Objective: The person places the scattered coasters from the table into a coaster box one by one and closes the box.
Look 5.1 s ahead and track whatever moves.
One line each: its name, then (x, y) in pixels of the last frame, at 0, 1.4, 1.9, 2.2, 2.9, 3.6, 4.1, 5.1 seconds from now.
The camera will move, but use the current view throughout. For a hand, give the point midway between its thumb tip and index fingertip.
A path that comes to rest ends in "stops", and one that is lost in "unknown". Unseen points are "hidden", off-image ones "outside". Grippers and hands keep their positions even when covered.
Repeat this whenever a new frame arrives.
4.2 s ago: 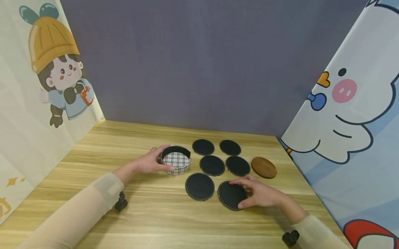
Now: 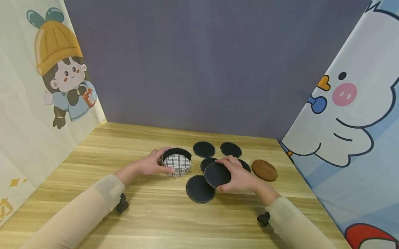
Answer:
round black coaster: (218, 175) (191, 158) (182, 157) (178, 157) (176, 158) (176, 160) stops
right hand: (218, 176) (190, 159) (182, 157) (178, 158) (176, 158) (176, 159) (184, 158) (211, 194)

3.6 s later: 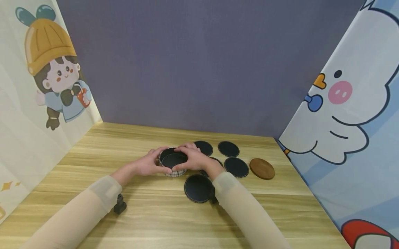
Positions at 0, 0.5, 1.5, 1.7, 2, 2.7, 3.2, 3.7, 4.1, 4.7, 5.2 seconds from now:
right hand: (174, 159) (182, 158) (209, 193) (210, 195) (210, 198) (208, 199) (202, 203) (198, 202) (195, 199) stops

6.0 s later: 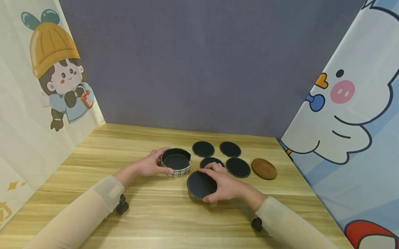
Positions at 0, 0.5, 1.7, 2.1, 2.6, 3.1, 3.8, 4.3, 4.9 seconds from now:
round black coaster: (202, 185) (207, 176) (201, 159) (192, 157) (182, 157) (177, 157) (176, 158) stops
right hand: (202, 186) (207, 177) (201, 158) (193, 156) (184, 156) (178, 157) (177, 158) (181, 156) (207, 158)

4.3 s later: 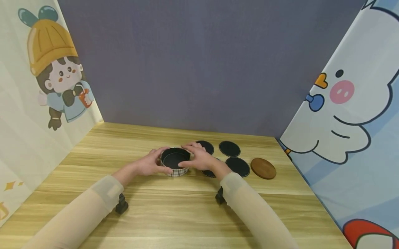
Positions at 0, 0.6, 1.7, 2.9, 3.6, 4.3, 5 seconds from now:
round black coaster: (210, 172) (210, 172) (213, 166) (208, 180) (204, 188) stops
right hand: (181, 155) (207, 158) (219, 167) (214, 183) (212, 193) (207, 192) (201, 198)

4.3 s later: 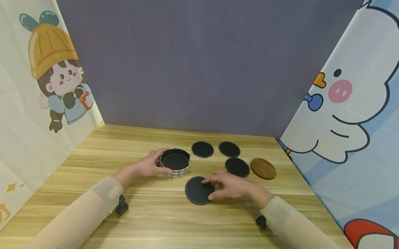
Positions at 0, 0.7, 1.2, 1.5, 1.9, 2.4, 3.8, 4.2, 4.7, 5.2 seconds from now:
round black coaster: (199, 190) (200, 190) (201, 191) (202, 191) (205, 183) (205, 173) (184, 158) (179, 158) (176, 159) (175, 159)
right hand: (207, 193) (200, 198) (200, 198) (202, 194) (204, 186) (204, 175) (184, 159) (178, 159) stops

